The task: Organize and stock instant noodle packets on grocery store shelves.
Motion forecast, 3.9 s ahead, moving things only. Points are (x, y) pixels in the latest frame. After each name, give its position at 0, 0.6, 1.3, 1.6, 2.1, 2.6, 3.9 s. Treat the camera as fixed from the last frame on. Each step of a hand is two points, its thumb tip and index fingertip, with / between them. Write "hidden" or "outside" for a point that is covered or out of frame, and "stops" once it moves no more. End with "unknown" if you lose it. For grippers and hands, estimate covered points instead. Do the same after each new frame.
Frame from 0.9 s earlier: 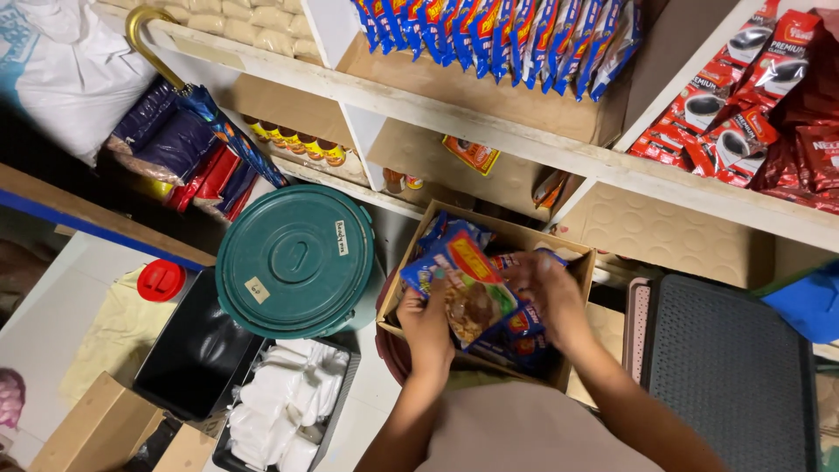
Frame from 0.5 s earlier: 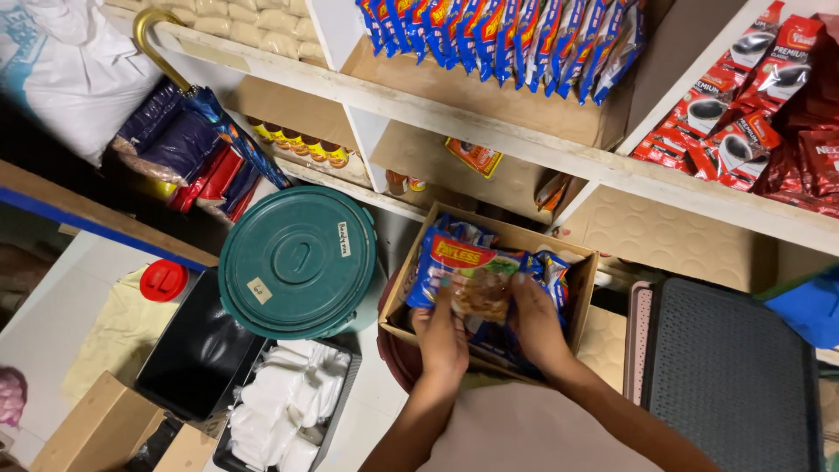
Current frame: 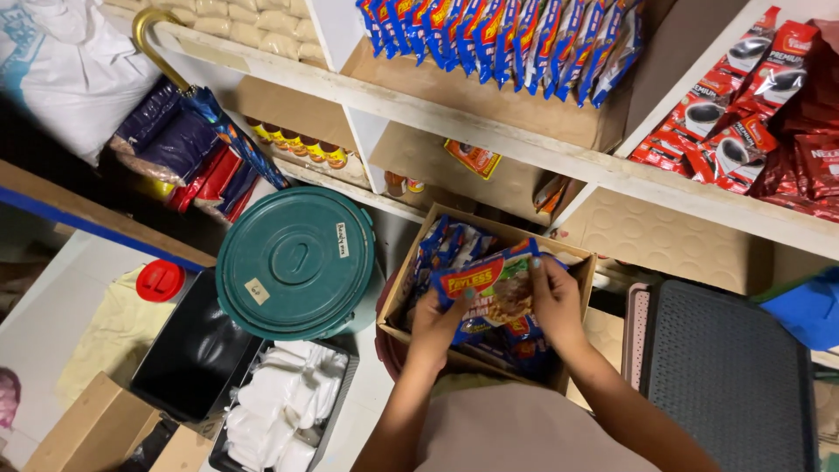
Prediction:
blue Payless instant mami noodle packet: (489, 291) (491, 301) (485, 303) (484, 303) (485, 303) (484, 303) (454, 274)
left hand: (467, 295)/(469, 281) (458, 284)/(466, 274) (433, 286)/(438, 280) (435, 283)/(442, 292) (433, 282)/(448, 277) (433, 283)/(448, 277) (451, 291)/(453, 265)
right hand: (534, 262)/(520, 271) (529, 262)/(521, 274) (526, 264)/(523, 279) (528, 264)/(522, 281) (531, 262)/(517, 273) (533, 261)/(523, 273) (477, 291)/(470, 263)

